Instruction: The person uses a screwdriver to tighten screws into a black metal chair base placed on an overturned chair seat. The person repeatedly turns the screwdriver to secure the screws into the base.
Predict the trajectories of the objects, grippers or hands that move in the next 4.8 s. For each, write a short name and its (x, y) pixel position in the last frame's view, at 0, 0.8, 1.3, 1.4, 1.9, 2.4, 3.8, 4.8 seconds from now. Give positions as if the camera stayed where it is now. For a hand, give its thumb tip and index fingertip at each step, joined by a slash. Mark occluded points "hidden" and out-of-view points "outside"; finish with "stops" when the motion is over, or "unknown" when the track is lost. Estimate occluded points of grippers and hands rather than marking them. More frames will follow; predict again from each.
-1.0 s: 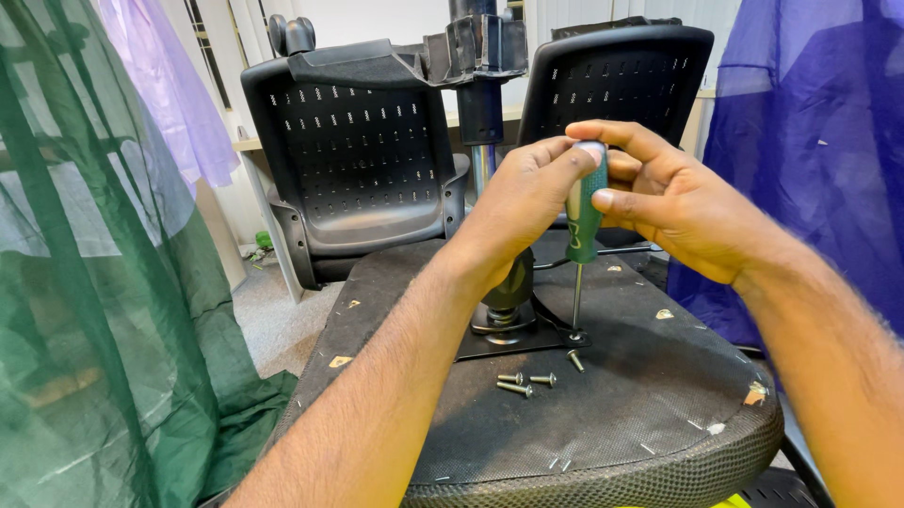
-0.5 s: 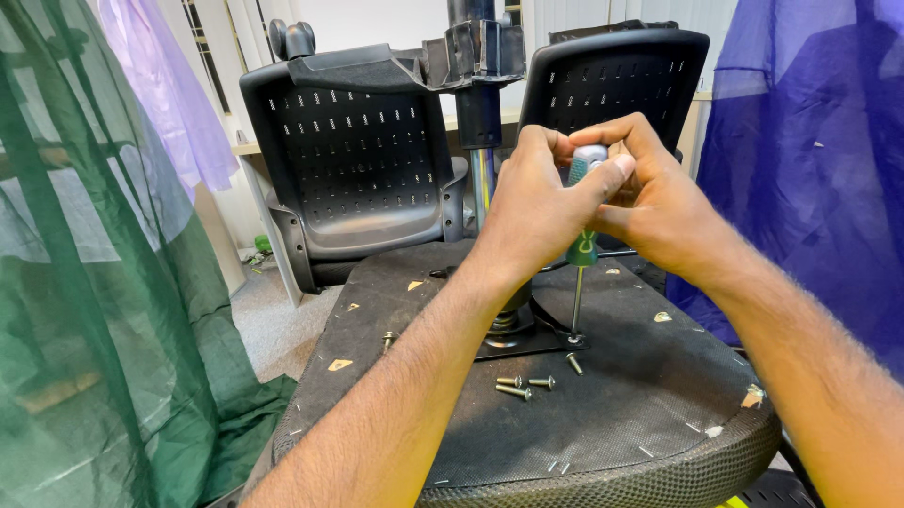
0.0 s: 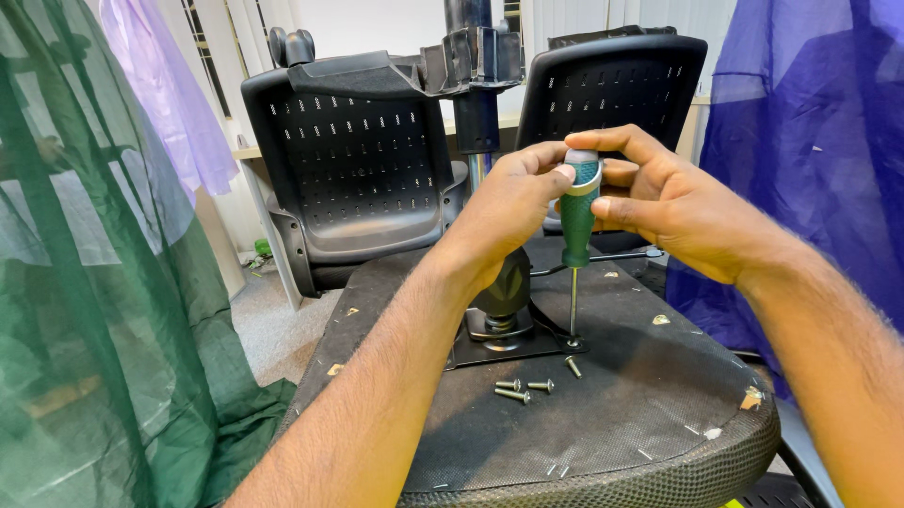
left hand: (571, 167)/(590, 159) (588, 162)/(589, 157) (612, 170)/(565, 155) (609, 173)/(562, 157) (559, 168)/(589, 153) (616, 170)/(569, 162) (578, 160)/(585, 165) (610, 169)/(579, 165)
right hand: (595, 208)/(572, 146) (575, 215)/(563, 158) (568, 215)/(574, 148) (570, 219)/(578, 150) (590, 213)/(571, 159) (570, 212)/(585, 151) (578, 207)/(568, 158) (583, 212)/(578, 157)

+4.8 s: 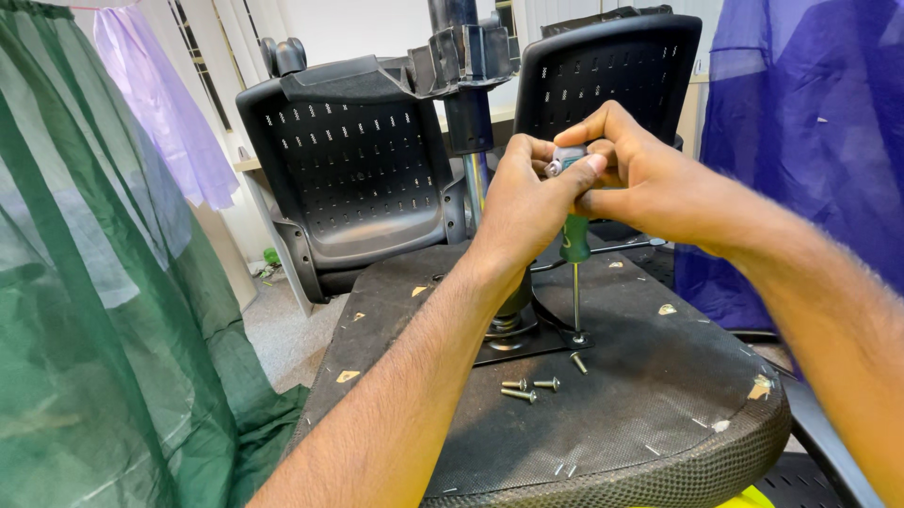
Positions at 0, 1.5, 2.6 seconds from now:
left hand: (597, 160)/(566, 158) (606, 165)/(551, 171) (582, 157)/(594, 155)

